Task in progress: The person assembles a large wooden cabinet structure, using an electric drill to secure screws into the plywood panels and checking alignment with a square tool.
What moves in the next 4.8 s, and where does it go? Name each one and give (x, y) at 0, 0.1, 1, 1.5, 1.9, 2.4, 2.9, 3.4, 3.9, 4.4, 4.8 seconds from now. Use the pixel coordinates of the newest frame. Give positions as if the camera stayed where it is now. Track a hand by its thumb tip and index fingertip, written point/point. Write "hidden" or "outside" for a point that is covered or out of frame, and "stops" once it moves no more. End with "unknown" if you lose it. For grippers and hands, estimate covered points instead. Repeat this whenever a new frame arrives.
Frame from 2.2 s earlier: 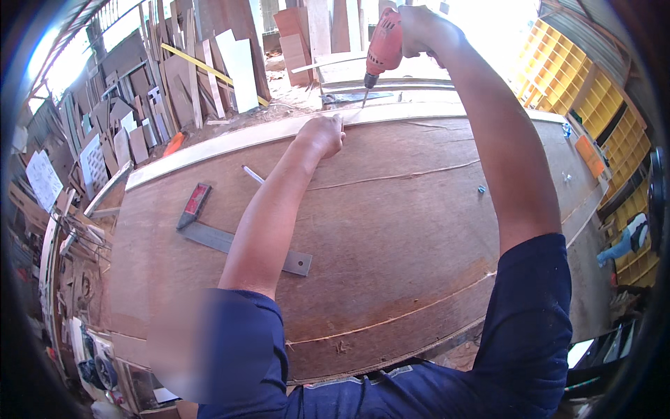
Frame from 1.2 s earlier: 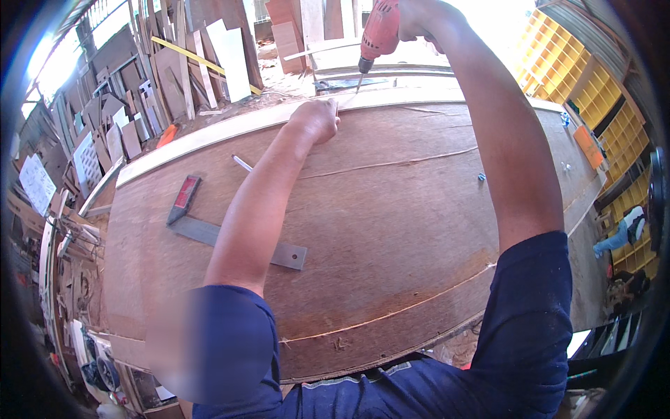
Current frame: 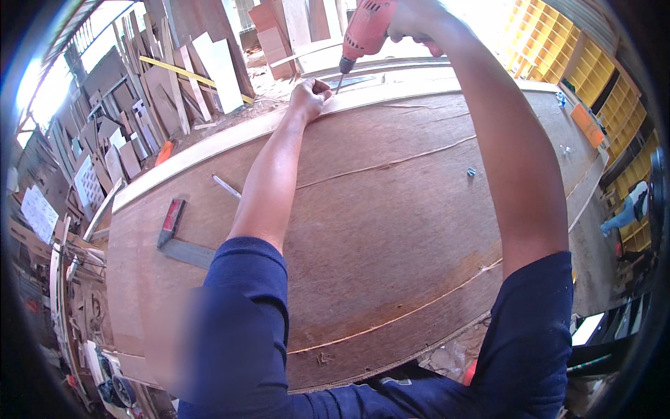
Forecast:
red corded electric drill: (368, 27) (375, 25) (364, 24) (356, 25) (356, 27) (353, 27) (351, 25) (347, 25) (338, 26) (342, 27) (344, 28)
left hand: (330, 93)/(326, 89) (329, 94)/(325, 87) (330, 95)/(328, 83) (330, 95)/(329, 82) (329, 96)/(329, 83) (331, 96)/(330, 84) (329, 96)/(329, 84) (332, 96)/(329, 84) (334, 102)/(323, 82) (344, 112)/(329, 91) (344, 112)/(327, 87)
right hand: (365, 28)/(361, 32) (380, 24)/(372, 28) (390, 30)/(386, 26) (375, 30)/(371, 28) (370, 31)/(366, 29) (363, 33)/(360, 31) (355, 34)/(351, 32) (347, 36)/(352, 29) (343, 37)/(347, 30) (343, 32)/(346, 28) (343, 30)/(345, 27)

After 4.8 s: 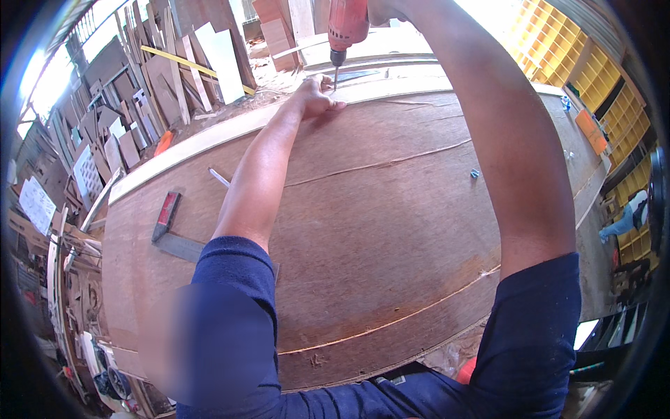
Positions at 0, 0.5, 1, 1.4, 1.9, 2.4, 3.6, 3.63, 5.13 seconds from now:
red corded electric drill: (349, 20) (345, 23) (343, 24) (506, 54) (585, 269) (574, 338) (489, 321) (489, 321) (99, 348)
left hand: (345, 106)/(328, 80) (345, 105)/(328, 81) (344, 105)/(327, 82) (342, 102)/(331, 90) (452, 159)/(464, 154) (462, 169)/(463, 164) (148, 256)/(142, 248) (141, 256)/(134, 249) unknown
right hand: (347, 22)/(350, 20) (342, 17)/(344, 15) (341, 19)/(341, 16) (530, 87)/(541, 53) (571, 293)/(590, 287) (552, 353)/(570, 353) (472, 353)/(511, 323) (471, 354)/(511, 322) (229, 408)/(237, 403)

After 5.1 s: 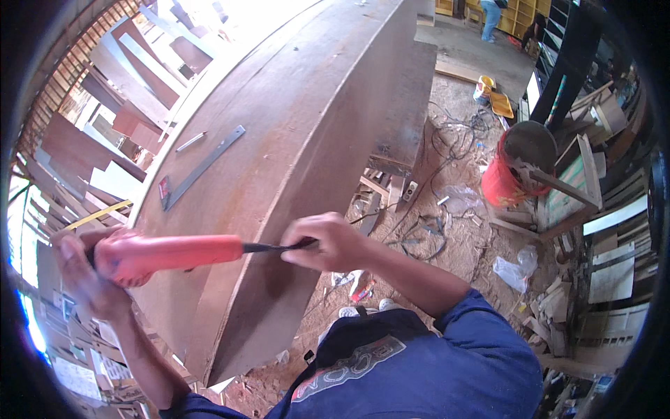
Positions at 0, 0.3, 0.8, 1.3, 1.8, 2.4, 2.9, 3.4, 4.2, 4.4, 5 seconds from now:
red corded electric drill: (136, 258) (91, 294) (122, 324) (134, 383) (119, 330) (114, 237) (119, 256) (107, 261) (134, 288) (134, 288) (100, 246)
white power strip: (410, 191) (404, 209) (421, 297) (386, 326) (386, 326) hidden hidden hidden hidden hidden hidden
right hand: (291, 259)/(292, 247) (418, 243)/(426, 243) (410, 324)/(414, 320) (210, 414)/(173, 372) (146, 337)/(108, 313) (116, 262)/(89, 231) (108, 287)/(84, 254) (104, 288)/(87, 270) (144, 315)/(123, 303) (143, 314)/(122, 303) (93, 269)/(85, 251)

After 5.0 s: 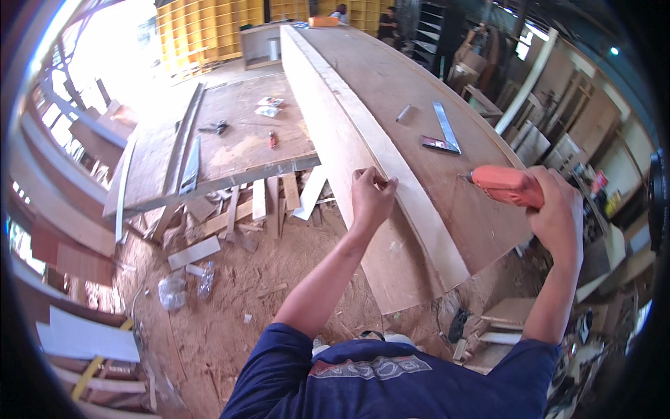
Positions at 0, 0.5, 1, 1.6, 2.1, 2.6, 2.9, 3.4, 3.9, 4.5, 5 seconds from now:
red corded electric drill: (507, 185) (490, 167) (490, 166) (512, 150) (509, 136) (453, 86) (436, 81) (429, 87) (424, 79) (406, 65) (412, 69)
left hand: (396, 180)/(380, 188) (402, 183)/(387, 188) (373, 130)/(370, 127) (374, 133)/(379, 127) (377, 132)/(377, 127) (368, 137)/(375, 127) (364, 136)/(371, 128) (374, 131)/(376, 128) (358, 123)/(357, 118) stops
right hand: (535, 202)/(534, 174) (523, 187)/(517, 159) (521, 184)/(518, 154) (535, 160)/(544, 124) (530, 138)/(543, 112) (480, 88)/(477, 50) (458, 83)/(459, 53) (455, 86)/(450, 58) (450, 74)/(443, 42) (423, 66)/(427, 43) (431, 69)/(426, 36)

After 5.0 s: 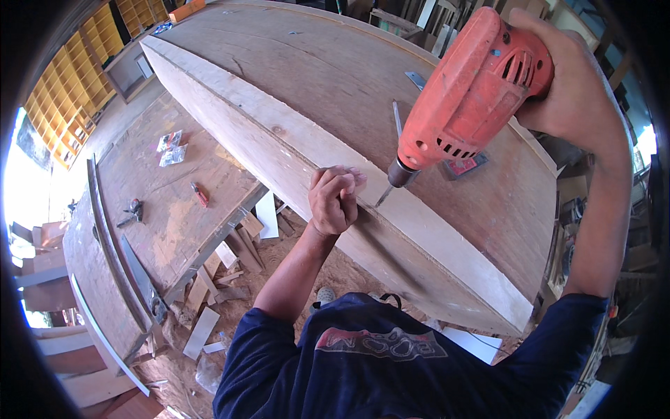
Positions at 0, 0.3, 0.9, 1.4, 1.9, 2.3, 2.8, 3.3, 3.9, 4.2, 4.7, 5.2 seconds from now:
red corded electric drill: (469, 94) (472, 91) (469, 96) (480, 110) (505, 107) (481, 101) (468, 114) (474, 121) (483, 109) (484, 106) (476, 102) (495, 120)
left hand: (349, 181)/(348, 177) (350, 181)/(350, 176) (356, 183)/(354, 178) (355, 183)/(353, 180) (353, 179)/(350, 173) (396, 98)/(410, 102) (382, 112)/(408, 106) (380, 112)/(396, 124) (390, 103)/(414, 105) (392, 100)/(416, 105) (399, 98)/(420, 105) (414, 114)/(429, 120)
right hand: (512, 101)/(501, 26) (523, 98)/(505, 19) (510, 95)/(495, 16) (533, 99)/(520, 16) (548, 90)/(558, 16) (516, 93)/(528, 41) (514, 99)/(526, 48) (539, 95)/(519, 11) (541, 100)/(529, 18) (539, 102)/(525, 18) (512, 104)/(505, 27) (529, 98)/(551, 68)

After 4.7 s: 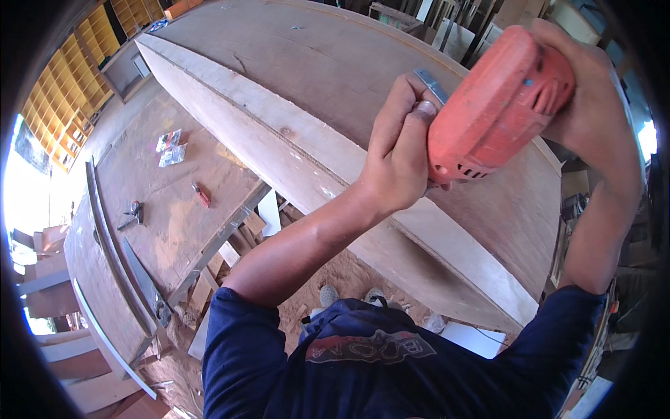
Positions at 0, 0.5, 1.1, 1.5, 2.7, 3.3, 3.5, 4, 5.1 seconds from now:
red corded electric drill: (496, 107) (516, 128) (530, 133) (549, 117) (504, 102) (500, 101) (502, 105) (502, 103) (490, 110)
small metal screw: hidden hidden hidden (386, 186) (391, 201) (403, 228) (403, 231) (403, 219) (400, 218)
left hand: (418, 101)/(440, 108) (435, 118)/(449, 125) (440, 140)/(445, 145) (384, 194)/(380, 179) (384, 204)/(386, 174) (387, 224)/(389, 180) (376, 223)/(391, 175) (370, 220)/(390, 177) (367, 218)/(389, 176)
right hand: (528, 109)/(526, 32) (547, 106)/(573, 80) (568, 117)/(594, 96) (576, 110)/(607, 55) (547, 114)/(574, 79) (530, 103)/(557, 60) (534, 112)/(562, 66) (539, 119)/(560, 70) (536, 122)/(548, 68)

